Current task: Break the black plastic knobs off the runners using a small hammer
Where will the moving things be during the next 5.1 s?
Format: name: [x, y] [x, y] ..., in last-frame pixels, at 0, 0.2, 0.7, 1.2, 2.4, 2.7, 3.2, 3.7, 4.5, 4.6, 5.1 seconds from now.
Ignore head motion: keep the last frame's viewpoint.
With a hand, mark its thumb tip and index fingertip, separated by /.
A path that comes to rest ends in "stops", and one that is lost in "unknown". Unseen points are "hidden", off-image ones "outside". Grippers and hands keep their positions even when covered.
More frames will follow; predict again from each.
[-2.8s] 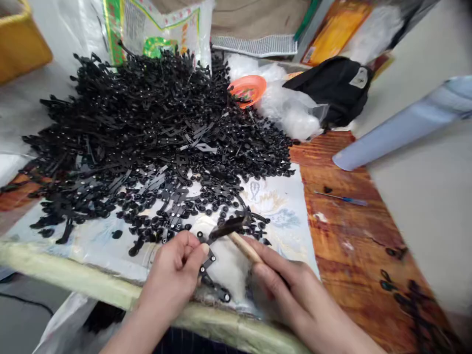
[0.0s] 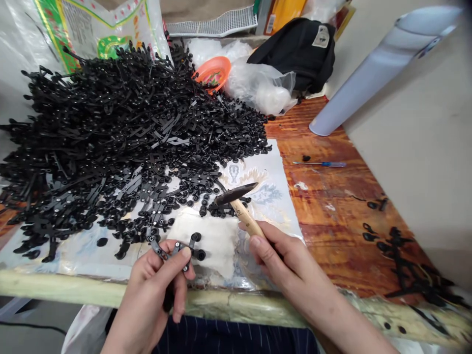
small wooden-handled hammer: [253, 228] [253, 228] [247, 238] [248, 240] [250, 240] [251, 241] [251, 242] [221, 217] [199, 218] stops
left hand: [193, 245]/[185, 266] [194, 247]/[186, 268] [192, 244]/[187, 273] [192, 245]/[189, 272] [191, 245]/[188, 273] [192, 246]/[189, 272] [193, 245]/[189, 268] [190, 244]/[191, 276] [192, 242]/[191, 275] [192, 242]/[192, 271] [188, 244]/[189, 274]
right hand: [250, 236]/[258, 259] [250, 238]/[256, 256] [246, 249]/[248, 265] [246, 250]/[247, 264] [249, 254]/[249, 265] [250, 254]/[252, 266] [249, 255]/[248, 264] [221, 239]/[212, 230] [203, 242]/[197, 237] [202, 241]/[197, 238] [199, 242]/[197, 238]

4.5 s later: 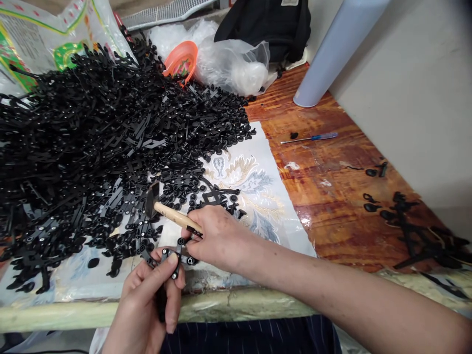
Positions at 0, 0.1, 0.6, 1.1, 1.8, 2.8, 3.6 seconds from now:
small wooden-handled hammer: [186, 222] [186, 223] [186, 222] [185, 223] [219, 247] [215, 250] [212, 251]
black plastic lattice runner: [167, 259] [166, 259] [164, 259] [167, 259] [160, 268] [162, 267] [162, 263]
left hand: [178, 251]/[181, 286] [178, 250]/[182, 282] [175, 253]/[179, 285] [177, 253]/[182, 284] [176, 255]/[174, 275] [171, 254]/[166, 263] [172, 252]/[167, 261]
right hand: [193, 247]/[186, 243] [192, 247]/[186, 243] [189, 248]/[187, 244] [190, 246]/[187, 243] [242, 263]/[209, 229] [226, 267]/[198, 235] [226, 261]/[201, 234]

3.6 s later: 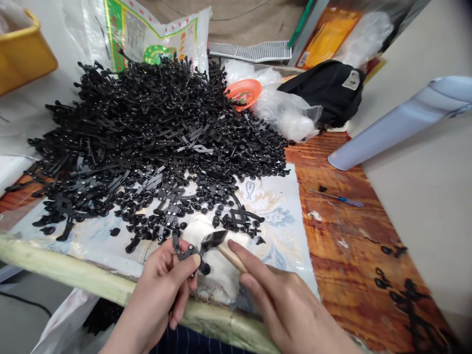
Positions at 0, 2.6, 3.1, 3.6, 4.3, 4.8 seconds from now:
small wooden-handled hammer: [237, 263] hidden hidden [333, 250] stops
left hand: [201, 248]/[191, 255] [168, 223]/[173, 204] unknown
right hand: [251, 277]/[230, 243] [213, 206]/[208, 195] unknown

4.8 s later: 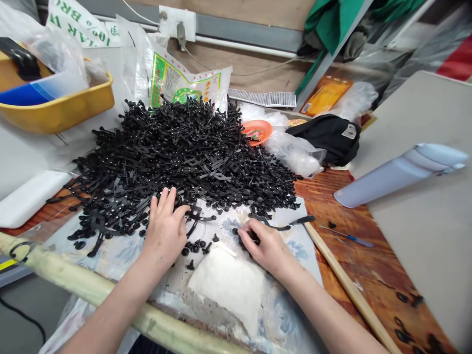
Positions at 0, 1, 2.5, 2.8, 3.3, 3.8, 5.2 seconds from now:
left hand: [182, 215]/[190, 209] [216, 260]/[230, 256] [207, 284]/[222, 291] [202, 290]/[216, 296] [208, 272]/[217, 279] [211, 270]/[221, 272] [246, 280]/[248, 266]
right hand: [243, 230]/[244, 239] [249, 276]/[239, 279] [238, 277]/[234, 292] [227, 271]/[230, 289] [224, 251]/[223, 264] [258, 278]/[249, 269] [265, 281]/[258, 288]

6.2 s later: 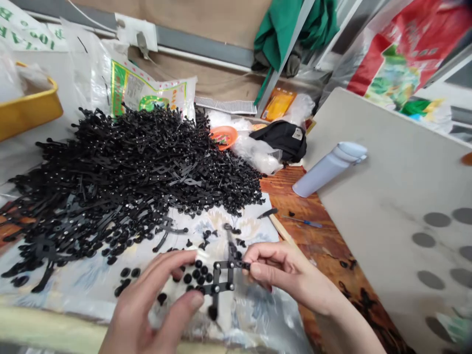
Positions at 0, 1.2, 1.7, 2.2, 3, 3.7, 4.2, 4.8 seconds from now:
small wooden-handled hammer: [289, 239] [292, 240] [290, 257] [284, 292] [280, 299] [274, 312] [258, 309] [251, 314]
black plastic lattice runner: [223, 275] hidden [200, 345] [202, 353] outside outside outside outside
right hand: [250, 265]/[252, 277] [282, 247]/[285, 243] [293, 263]/[287, 270] [286, 303]/[281, 313] [286, 315]/[268, 292] [284, 328]/[261, 292] [280, 332]/[255, 289] [272, 331]/[248, 290]

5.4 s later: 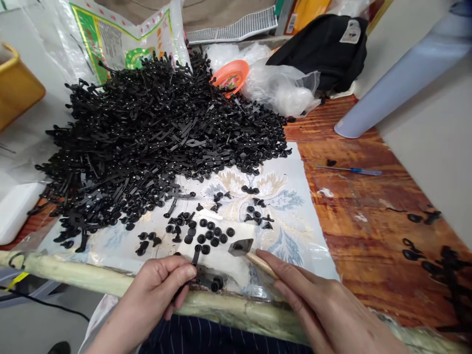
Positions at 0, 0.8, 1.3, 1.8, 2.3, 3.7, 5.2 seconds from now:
small wooden-handled hammer: [265, 266] [268, 267] [261, 267] [260, 267] [241, 261] [236, 274] [272, 274]
black plastic lattice runner: [192, 278] [196, 279] [195, 279] [196, 280] [195, 282] [187, 309] [208, 272]
left hand: [199, 262]/[182, 296] [202, 264]/[180, 297] [199, 261]/[177, 295] [201, 262]/[178, 296] [200, 265]/[181, 289] [204, 314]/[204, 305] [211, 249]/[202, 268]
right hand: [285, 287]/[255, 253] [285, 281]/[255, 250] [277, 283]/[245, 248] [275, 282]/[243, 251] [268, 282]/[237, 242] [218, 311]/[228, 318] [274, 286]/[265, 285]

